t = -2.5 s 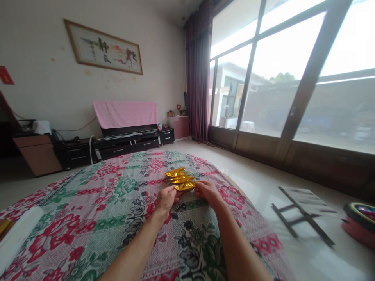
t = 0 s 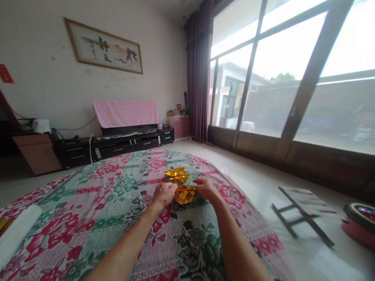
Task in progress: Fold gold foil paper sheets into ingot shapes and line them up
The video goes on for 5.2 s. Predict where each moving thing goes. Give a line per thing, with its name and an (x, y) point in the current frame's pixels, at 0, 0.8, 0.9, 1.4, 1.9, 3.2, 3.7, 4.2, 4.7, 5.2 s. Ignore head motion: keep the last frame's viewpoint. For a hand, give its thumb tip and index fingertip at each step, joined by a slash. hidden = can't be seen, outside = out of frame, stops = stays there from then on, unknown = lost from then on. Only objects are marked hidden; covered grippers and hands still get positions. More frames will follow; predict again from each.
gold foil ingot: (186, 188) (171, 182) (160, 190) (138, 203) (134, 207) stops
left hand: (175, 185)/(177, 190) (163, 183)/(165, 184) (152, 188)/(154, 189) (129, 202)/(134, 202) (125, 207)/(131, 204) stops
right hand: (198, 188)/(192, 182) (181, 180)/(175, 180) (172, 187)/(167, 187) (150, 199)/(145, 201) (146, 200)/(141, 201) stops

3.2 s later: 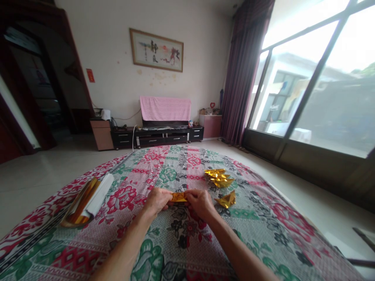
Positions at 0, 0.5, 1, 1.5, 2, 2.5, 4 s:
gold foil ingot: (178, 197) (178, 197) (178, 198) (178, 197) (179, 198) (185, 189) (228, 183)
left hand: (171, 197)/(174, 194) (172, 196)/(174, 195) (173, 197)/(174, 195) (173, 197)/(175, 196) (173, 197)/(174, 196) (178, 187)/(178, 187) (217, 185)/(217, 183)
right hand: (188, 194)/(183, 196) (188, 194)/(183, 197) (186, 194)/(183, 196) (186, 195)/(183, 196) (187, 194)/(182, 196) (193, 187)/(190, 182) (235, 182)/(234, 180)

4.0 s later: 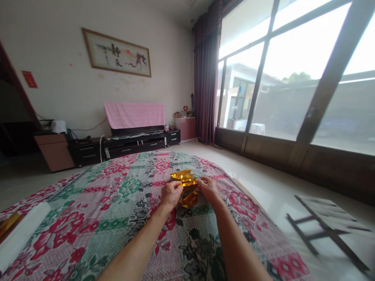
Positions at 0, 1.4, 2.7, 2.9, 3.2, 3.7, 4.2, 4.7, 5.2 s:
gold foil ingot: (189, 200) (190, 199) (193, 188) stops
left hand: (181, 187)/(182, 184) (181, 195)/(177, 201) (182, 192)/(186, 191) (183, 191)/(187, 191) (183, 192)/(188, 188) (183, 193)/(185, 183) (168, 198)/(171, 189) (118, 221)/(122, 221) (4, 229)/(20, 220)
right hand: (197, 180)/(198, 178) (194, 181)/(200, 194) (199, 186)/(201, 191) (200, 185)/(201, 190) (200, 184)/(201, 190) (200, 180)/(202, 190) (196, 166)/(196, 175) (133, 212)/(130, 211) (81, 233)/(74, 238)

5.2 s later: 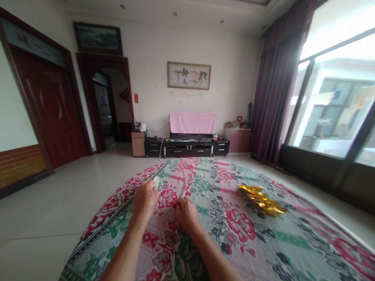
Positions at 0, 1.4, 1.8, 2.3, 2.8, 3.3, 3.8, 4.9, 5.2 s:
gold foil sheet with white back: hidden (152, 186) (157, 180) (193, 201) (197, 209) (206, 224) (214, 235) (211, 220) (210, 218)
left hand: (154, 185)/(155, 183) (153, 192)/(149, 196) (161, 188)/(155, 193) (192, 215)/(193, 215) (190, 200)/(192, 202) (191, 207)/(202, 198) (196, 216)/(213, 202) (202, 214)/(206, 219) (196, 216)/(201, 218)
right hand: (180, 205)/(175, 207) (179, 208)/(174, 208) (182, 203)/(178, 201) (203, 193)/(206, 188) (207, 203)/(206, 191) (218, 211)/(210, 199) (216, 214)/(208, 202) (221, 206)/(216, 192) (221, 207)/(214, 194)

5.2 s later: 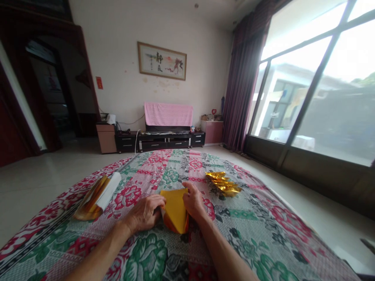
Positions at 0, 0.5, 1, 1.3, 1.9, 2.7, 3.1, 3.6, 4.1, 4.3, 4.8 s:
gold foil sheet with white back: (175, 209) (171, 202) (172, 203) (171, 203) (169, 197) (168, 192) (168, 190) (167, 195) (171, 202) (171, 203) (172, 194)
left hand: (159, 211)/(164, 211) (160, 209)/(164, 207) (158, 208)/(164, 205) (155, 210)/(164, 205) (154, 194)/(159, 196) (157, 192)/(160, 190) (154, 191)/(152, 175) (158, 189)/(160, 184) (160, 206)/(167, 206) (160, 209)/(166, 208) (161, 196)/(162, 186)
right hand: (187, 196)/(181, 185) (184, 202)/(178, 207) (185, 195)/(180, 192) (182, 199)/(178, 197) (180, 194)/(182, 181) (181, 193)/(176, 185) (182, 191)/(185, 174) (180, 190)/(176, 182) (186, 202)/(179, 203) (185, 206)/(179, 206) (182, 194)/(185, 202)

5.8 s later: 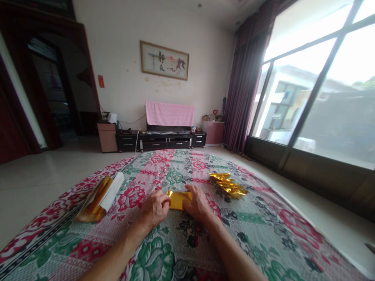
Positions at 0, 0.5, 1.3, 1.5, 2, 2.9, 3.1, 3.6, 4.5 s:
left hand: (167, 200)/(170, 203) (165, 200)/(165, 180) (168, 193)/(167, 184) (166, 193)/(166, 190) (164, 191)/(164, 190) (164, 189)/(166, 189) (164, 190)/(166, 189) (164, 190)/(167, 190) (161, 197)/(162, 201)
right hand: (187, 201)/(185, 187) (184, 197)/(182, 187) (183, 194)/(182, 182) (183, 194)/(182, 181) (187, 189)/(182, 188) (187, 187)/(186, 185) (187, 186)/(186, 186) (188, 187)/(186, 190) (189, 197)/(186, 197)

